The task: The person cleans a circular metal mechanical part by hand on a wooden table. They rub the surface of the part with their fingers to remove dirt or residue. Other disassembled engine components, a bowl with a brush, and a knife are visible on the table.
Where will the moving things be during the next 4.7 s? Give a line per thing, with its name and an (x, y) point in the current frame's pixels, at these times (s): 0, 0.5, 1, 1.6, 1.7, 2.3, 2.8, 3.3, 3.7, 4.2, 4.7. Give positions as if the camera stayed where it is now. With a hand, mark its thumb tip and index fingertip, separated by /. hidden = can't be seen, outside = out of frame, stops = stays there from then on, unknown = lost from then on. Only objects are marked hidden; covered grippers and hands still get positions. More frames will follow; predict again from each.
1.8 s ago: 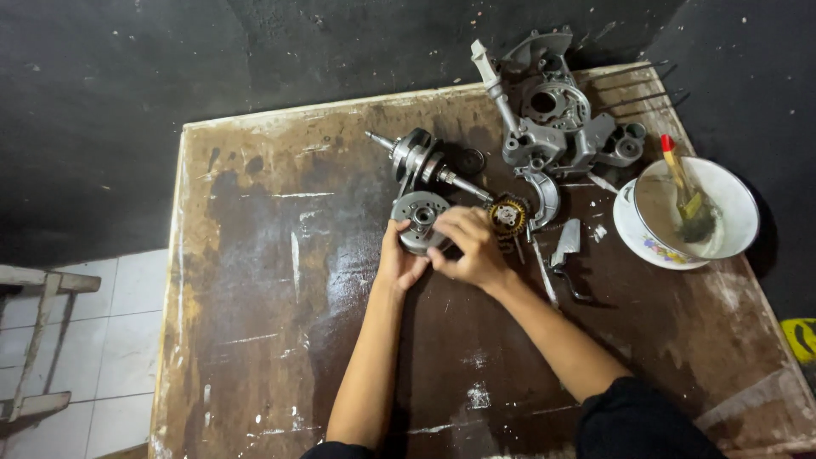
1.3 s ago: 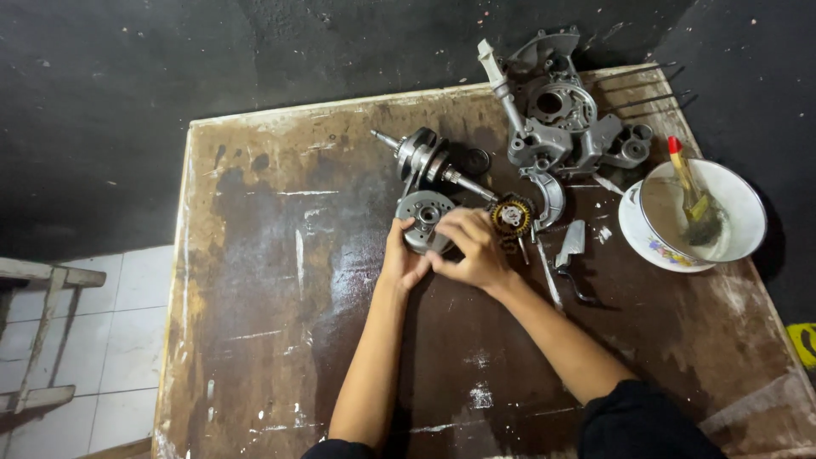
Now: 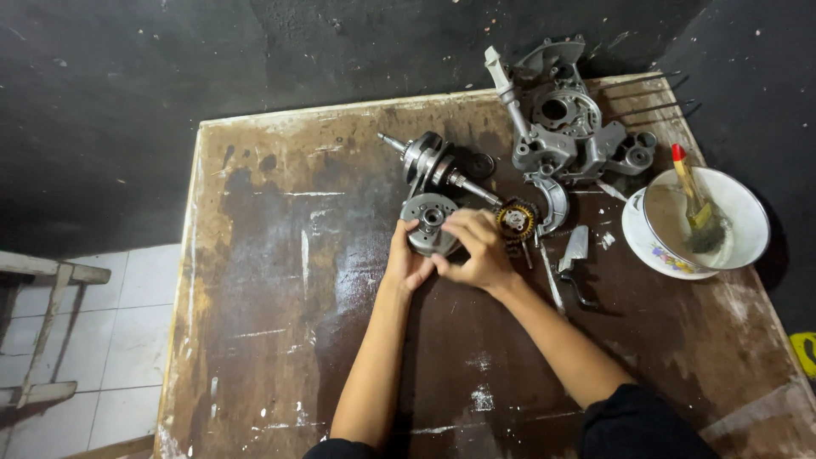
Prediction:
right hand: (434, 257)/(446, 228) (434, 258)/(443, 231) (437, 261)/(443, 235) (446, 237)/(450, 219) (438, 259)/(444, 228) (452, 238)/(450, 223) (452, 236)/(448, 221) (445, 239)/(444, 228) (438, 255)/(439, 239) (444, 244)/(443, 231) (439, 253)/(448, 223)

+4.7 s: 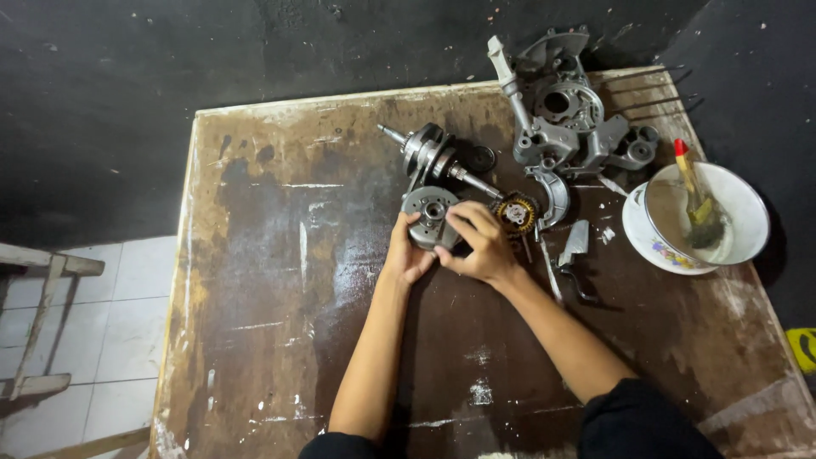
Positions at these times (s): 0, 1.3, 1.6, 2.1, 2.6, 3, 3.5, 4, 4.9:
small gray sandpaper piece: (449, 236) (464, 221) (457, 226) (444, 234) (432, 242) (434, 239) (437, 235) (438, 242) (434, 234)
left hand: (414, 212)/(434, 205) (418, 212)/(439, 203) (417, 210)/(439, 204) (407, 205)/(438, 201) (399, 202)/(435, 199) (405, 204)/(440, 203) stops
right hand: (440, 247)/(449, 217) (461, 221)/(455, 208) (449, 224)/(447, 199) (450, 230)/(439, 211) (429, 269)/(423, 231) (437, 237)/(440, 206) (434, 250)/(432, 219) (434, 259)/(430, 231) (436, 248)/(433, 218)

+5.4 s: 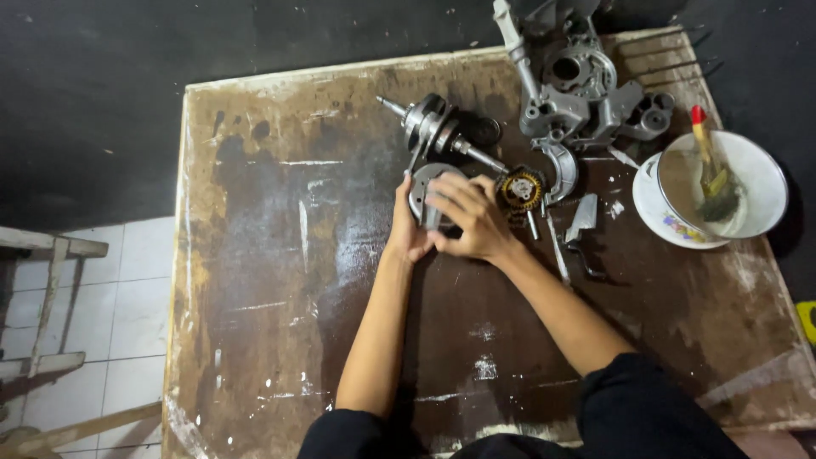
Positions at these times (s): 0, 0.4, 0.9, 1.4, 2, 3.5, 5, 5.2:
right hand: (432, 234)/(430, 199) (428, 231)/(435, 190) (425, 235)/(440, 192) (426, 232)/(445, 183) (432, 238)/(437, 205) (428, 237)/(437, 198) (431, 237)/(440, 190) (435, 237)/(444, 193)

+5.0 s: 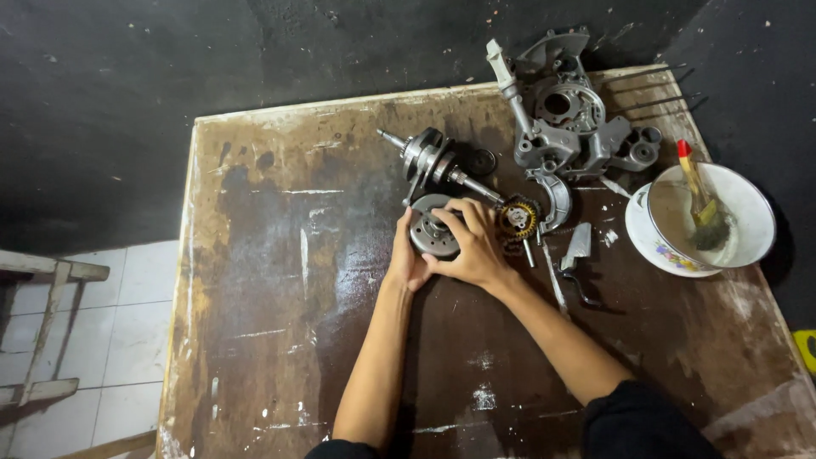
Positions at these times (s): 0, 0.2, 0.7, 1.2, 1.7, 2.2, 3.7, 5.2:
small gray sandpaper piece: hidden hidden hidden hidden hidden (433, 237) (448, 220) (434, 236)
right hand: (428, 258)/(436, 213) (432, 258)/(440, 216) (434, 256)/(444, 216) (427, 266)/(430, 234) (426, 265)/(429, 233) (423, 269)/(426, 238) (431, 243)/(438, 211) (427, 263)/(425, 236)

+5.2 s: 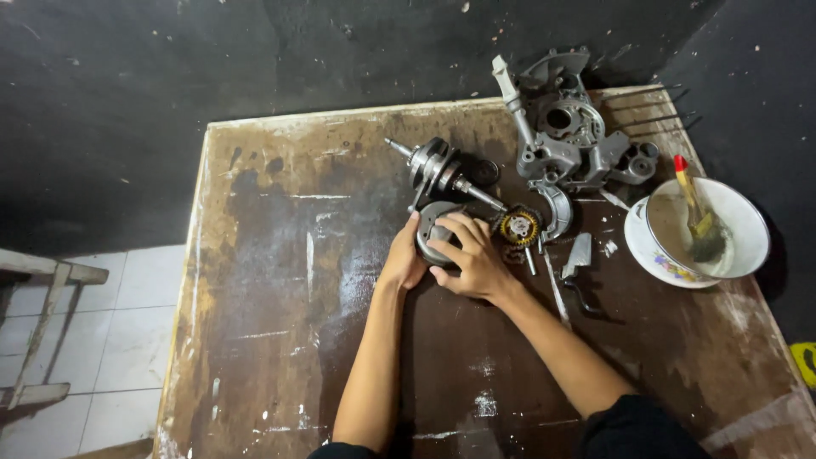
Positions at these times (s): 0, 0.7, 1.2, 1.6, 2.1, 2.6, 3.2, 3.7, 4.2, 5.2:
small gray sandpaper piece: (441, 244) (462, 226) (439, 245) (455, 232) (458, 230) (449, 232) (456, 229) (447, 238) (448, 235) (444, 244)
right hand: (434, 271)/(432, 244) (446, 241)/(446, 214) (434, 274)/(427, 246) (444, 245)/(442, 221) (437, 258)/(443, 226) (442, 250)/(440, 224) (442, 252)/(444, 223) (441, 260)/(446, 229) (442, 250)/(444, 221) (440, 259)/(439, 238)

